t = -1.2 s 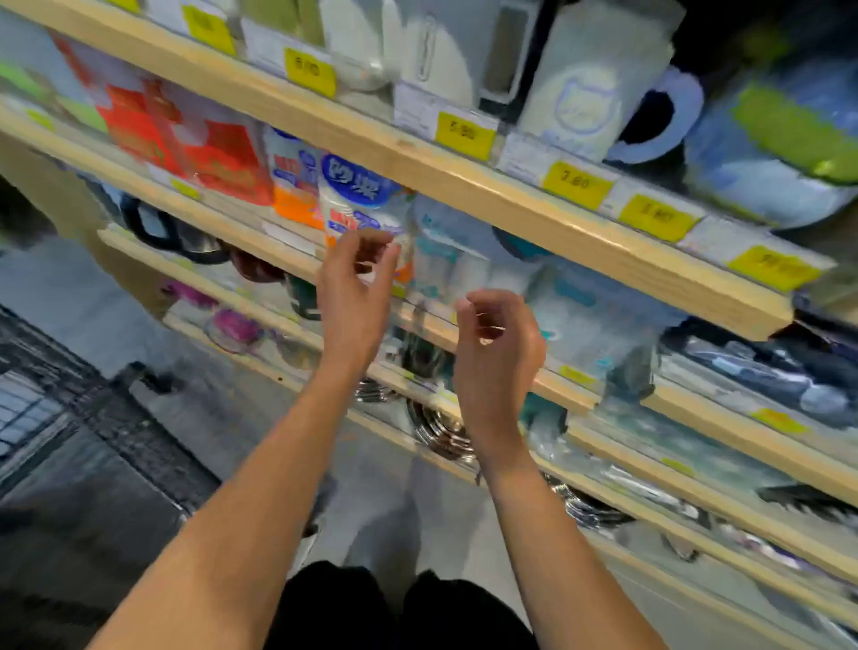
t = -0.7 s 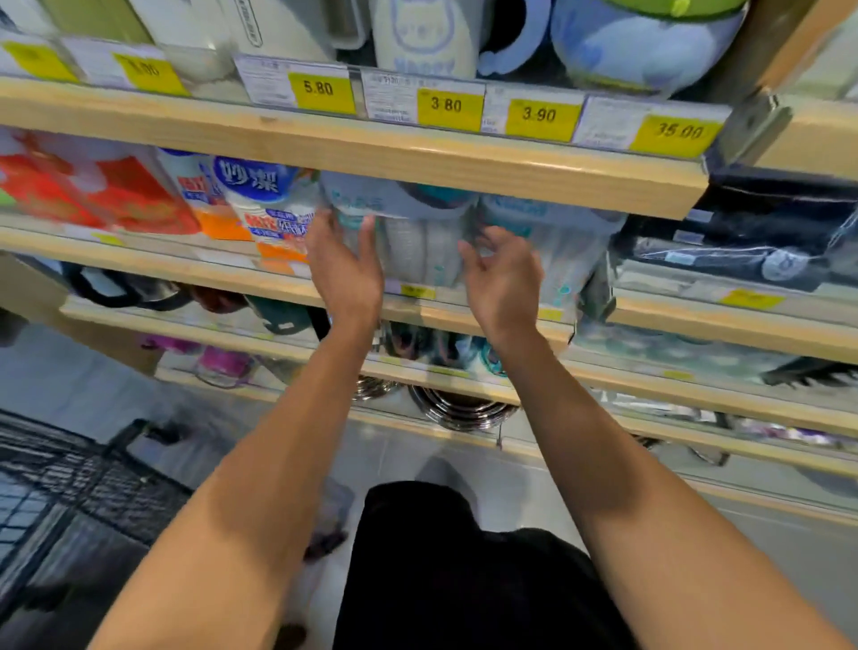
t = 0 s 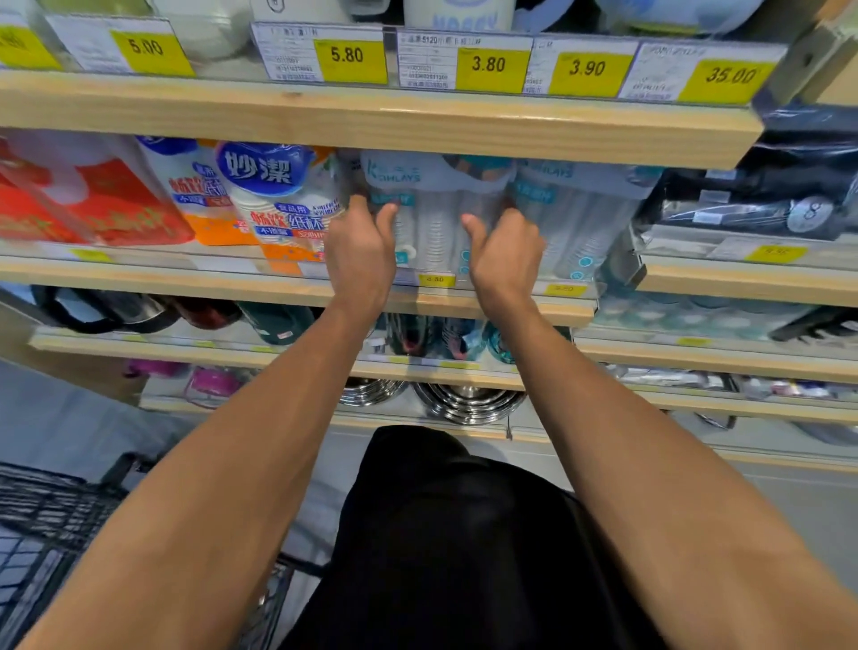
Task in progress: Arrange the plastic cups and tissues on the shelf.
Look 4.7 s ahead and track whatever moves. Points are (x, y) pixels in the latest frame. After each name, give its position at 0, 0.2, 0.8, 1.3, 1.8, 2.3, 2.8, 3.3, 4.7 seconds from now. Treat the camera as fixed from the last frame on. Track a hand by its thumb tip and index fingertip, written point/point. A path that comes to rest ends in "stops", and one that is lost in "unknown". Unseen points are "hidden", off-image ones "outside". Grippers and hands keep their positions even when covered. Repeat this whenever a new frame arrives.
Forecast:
clear plastic cup pack with teal label: (432, 212) (421, 210) (413, 217) stops
clear plastic cup pack with teal label: (574, 218) (574, 218) (575, 216) (570, 214) (554, 214) (541, 222) stops
black tissue pack: (751, 192) (751, 192) (751, 192) (751, 192) (751, 192) (771, 179) (755, 175) (769, 177) (769, 177)
left hand: (389, 197)/(373, 217) (373, 208)/(351, 221) (556, 228)/(519, 218) (603, 211)/(536, 213) (565, 228)/(556, 232) (710, 215)/(673, 204) (679, 198)/(641, 193) (841, 204)/(829, 202) outside
right hand: (472, 207)/(493, 230) (458, 213)/(483, 234) (632, 228)/(668, 197) (614, 206)/(662, 178) (614, 211)/(628, 195) (834, 214)/outside (837, 209)/(847, 216) outside outside

